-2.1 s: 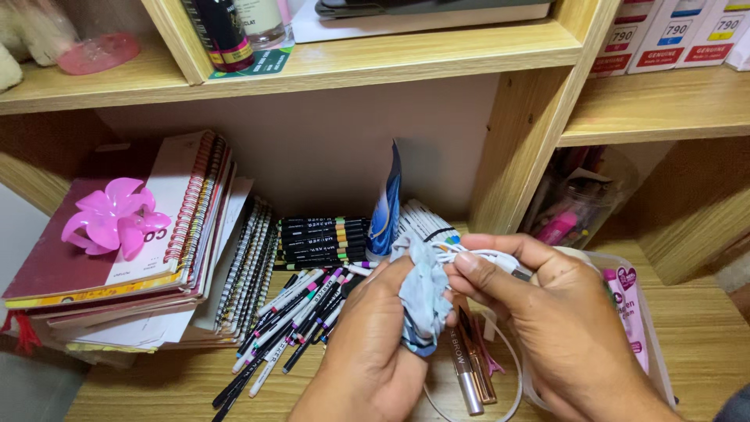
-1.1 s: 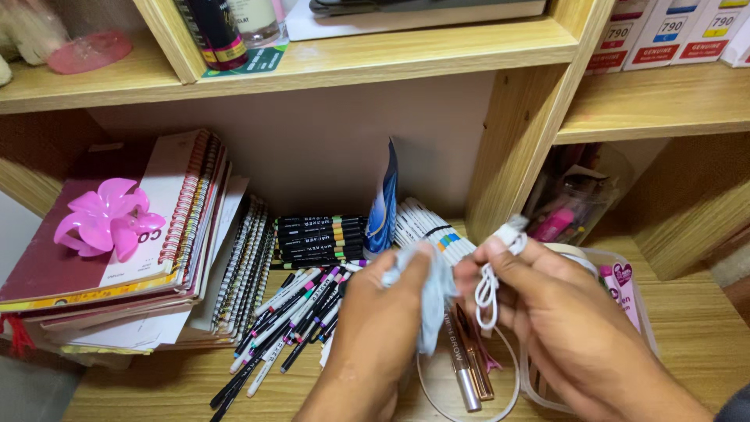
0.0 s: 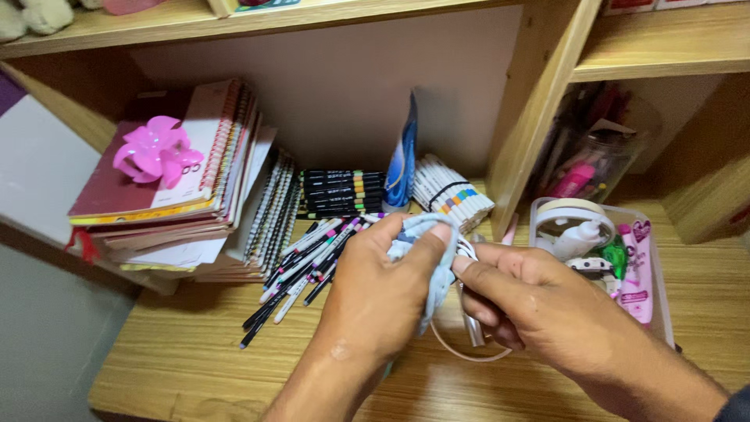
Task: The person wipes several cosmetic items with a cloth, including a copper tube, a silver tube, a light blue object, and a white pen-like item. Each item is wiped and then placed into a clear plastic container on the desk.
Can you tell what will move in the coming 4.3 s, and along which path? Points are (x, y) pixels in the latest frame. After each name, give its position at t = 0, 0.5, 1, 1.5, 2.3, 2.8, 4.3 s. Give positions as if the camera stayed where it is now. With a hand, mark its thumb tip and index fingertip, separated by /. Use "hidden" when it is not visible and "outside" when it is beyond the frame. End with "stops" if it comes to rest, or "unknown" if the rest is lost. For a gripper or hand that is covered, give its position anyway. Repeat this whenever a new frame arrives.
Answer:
light blue cloth: (431, 260) (402, 266) (360, 255) (342, 270) (349, 240) (393, 273) (358, 233)
coiled white cable: (465, 256) (436, 256) (405, 255) (374, 265) (385, 244) (432, 280) (507, 258)
left hand: (447, 227)/(454, 236) (411, 230)/(423, 238) (384, 224)/(389, 232) (359, 245)/(373, 259) (357, 212)/(371, 229) (413, 256)/(424, 267) (361, 204)/(374, 209)
right hand: (457, 267)/(475, 310) (435, 265)/(453, 311) (397, 266)/(400, 304) (361, 273)/(364, 310) (378, 257)/(378, 290) (419, 291)/(415, 314) (503, 267)/(488, 278)

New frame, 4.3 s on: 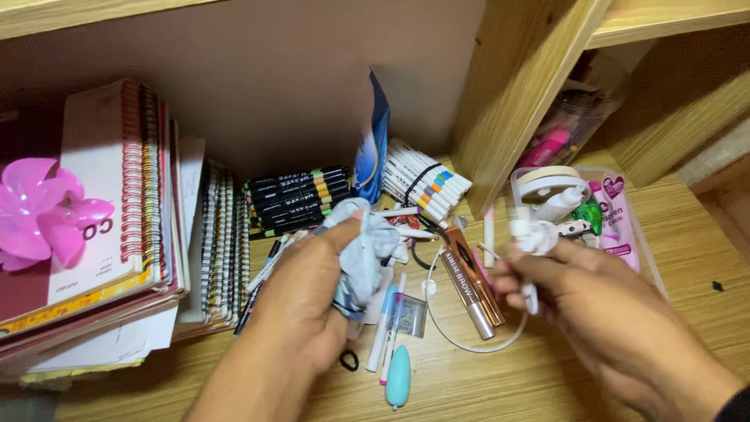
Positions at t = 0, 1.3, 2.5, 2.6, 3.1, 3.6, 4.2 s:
light blue cloth: (361, 256) (325, 276) (379, 307) (394, 295) (455, 240) (509, 226) (505, 192)
coiled white cable: (531, 246) (577, 296) stops
copper cosmetic tube: (475, 275) (475, 275) (462, 287) (450, 272) (476, 230) (625, 195) outside
left hand: (356, 219)/(373, 222) (289, 226)/(334, 233) (359, 270)/(391, 274) (365, 254)/(405, 269) (463, 209)/(476, 216) (530, 182)/(540, 190) (510, 139)/(530, 155)
right hand: (526, 255)/(507, 268) (474, 303)/(494, 274) (474, 290)/(488, 300) (462, 280)/(479, 288) (468, 284)/(472, 269) (527, 251)/(504, 214) (613, 266)/(572, 232)

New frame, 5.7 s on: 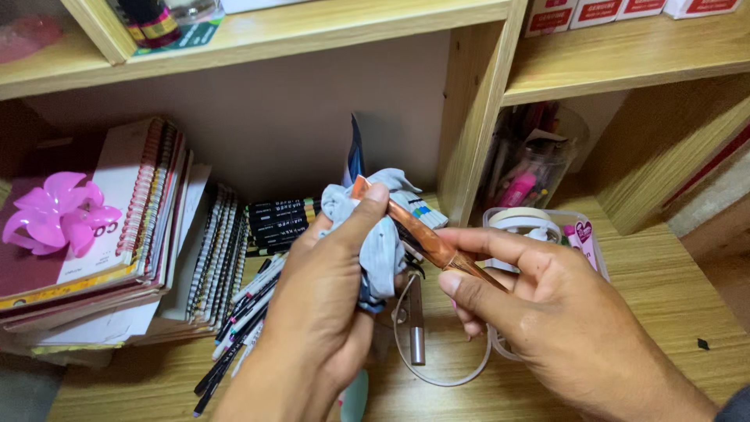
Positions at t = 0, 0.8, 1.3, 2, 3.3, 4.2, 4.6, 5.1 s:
light blue cloth: (375, 234) (381, 275) (455, 242) (458, 262) (407, 267) (405, 259) (401, 268) (403, 266)
copper cosmetic tube: (424, 238) (477, 223) (459, 261) (473, 270) (428, 241) (431, 245) (426, 244) (423, 245)
left hand: (367, 201)/(384, 198) (391, 232)/(403, 265) (448, 216)/(466, 207) (460, 233)/(457, 224) (412, 224)/(428, 226) (406, 215)/(426, 229) (396, 217)/(416, 222) (421, 211)/(435, 231)
right hand: (448, 283)/(436, 253) (533, 202)/(498, 210) (481, 219)/(456, 214) (485, 216)/(457, 227) (442, 249)/(425, 253) (453, 240)/(440, 277) (430, 272)/(424, 248) (440, 244)/(426, 275)

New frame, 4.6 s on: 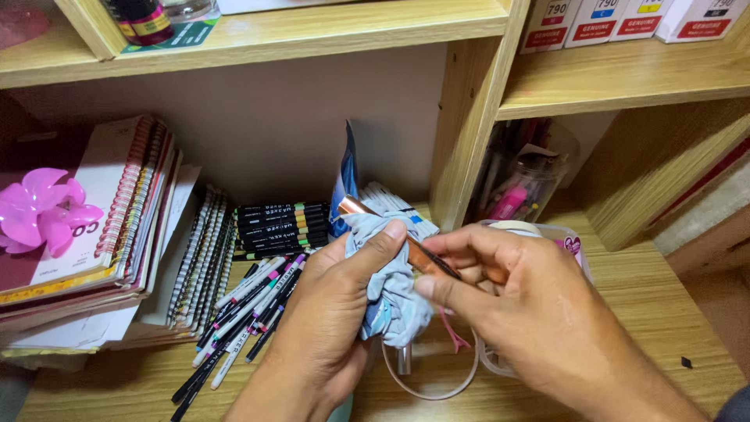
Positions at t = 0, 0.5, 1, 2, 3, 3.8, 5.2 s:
light blue cloth: (393, 279) (395, 278) (389, 275) (375, 278) (402, 299) (422, 300) (423, 240)
copper cosmetic tube: (420, 256) (416, 256) (419, 248) (402, 271) (424, 254) (439, 239) (519, 274)
left hand: (390, 228)/(410, 233) (416, 223)/(429, 243) (377, 219)/(405, 233) (340, 205)/(375, 226) (412, 232)/(431, 252) (432, 240)/(448, 256) (379, 177)/(394, 194)
right hand: (422, 284)/(417, 259) (433, 257)/(418, 287) (434, 255)/(427, 284) (417, 294)/(414, 294) (438, 283)/(434, 271) (449, 266)/(454, 281) (542, 230)/(520, 243)

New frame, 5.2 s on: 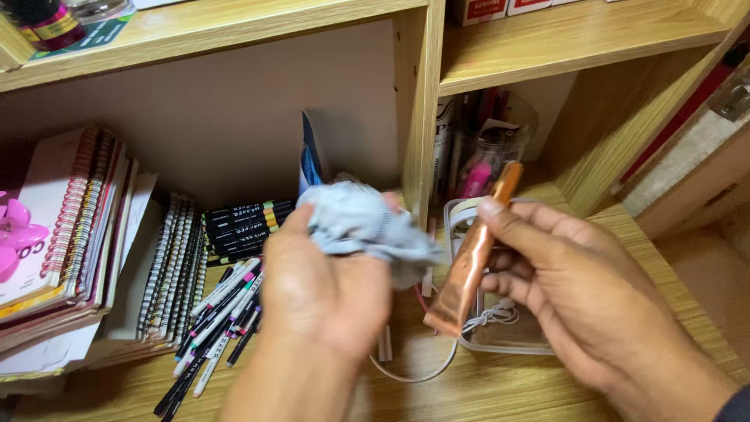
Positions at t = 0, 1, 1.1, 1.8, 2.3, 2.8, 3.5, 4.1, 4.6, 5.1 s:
light blue cloth: (363, 229) (461, 258) (462, 278) (445, 298) (436, 298) (349, 299) (274, 336) (287, 320) (330, 293) (303, 268)
copper cosmetic tube: (473, 252) (492, 218) (496, 209) (546, 264) (485, 343) stops
brown brow tube with silver cap: (384, 343) (384, 343) (384, 343) (384, 343) (384, 343) (384, 343) (384, 343) (372, 302) (300, 267) (336, 243)
left hand: (313, 167)/(324, 184) (494, 246)/(488, 265) (495, 273)/(481, 280) (464, 256)/(459, 294) (439, 253)/(448, 292) (330, 267)/(353, 279) (249, 303)/(271, 300) (246, 296)/(283, 291) (331, 248)/(340, 243) (304, 206)/(328, 227)
right hand: (494, 205)/(476, 220) (485, 200)/(469, 205) (492, 192)/(480, 194) (531, 259)/(552, 260) (535, 245)/(565, 218) (448, 266)/(464, 232) (370, 324)/(400, 313) (394, 295)/(396, 303) (363, 299)/(359, 272) (385, 239)/(392, 210)

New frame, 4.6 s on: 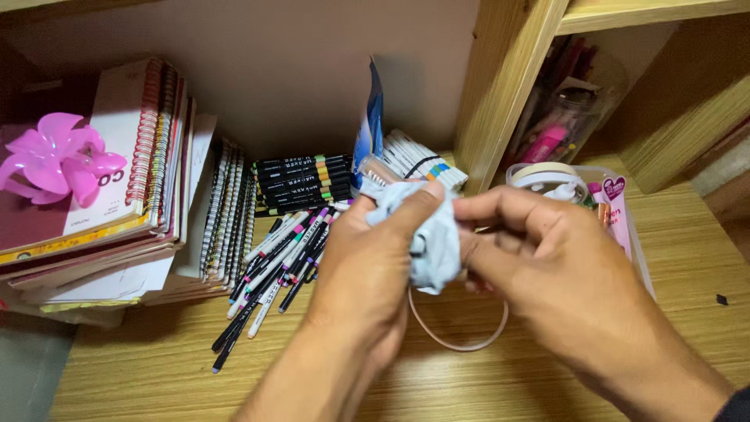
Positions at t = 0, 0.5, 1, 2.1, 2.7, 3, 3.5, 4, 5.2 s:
light blue cloth: (424, 232) (396, 205) (446, 248) (462, 206) (489, 218) (485, 221) (478, 221) (465, 231) (434, 199)
brown brow tube with silver cap: (410, 197) (464, 171) (494, 155) (477, 166) (485, 158) (482, 159) (488, 150) (472, 159) (410, 121)
left hand: (433, 184)/(435, 183) (404, 140)/(424, 165) (488, 195)/(473, 243) (455, 132)/(474, 145) (499, 176)/(514, 190) (485, 139)/(506, 181) (477, 143)/(496, 176) (446, 148)/(476, 187) (433, 146)/(432, 140)
right hand: (455, 241)/(445, 216) (493, 179)/(494, 152) (521, 108)/(499, 111) (485, 129)/(460, 140) (500, 116)/(465, 133) (492, 124)/(454, 134) (501, 113)/(461, 121) (482, 121)/(444, 138) (463, 190)/(456, 184)

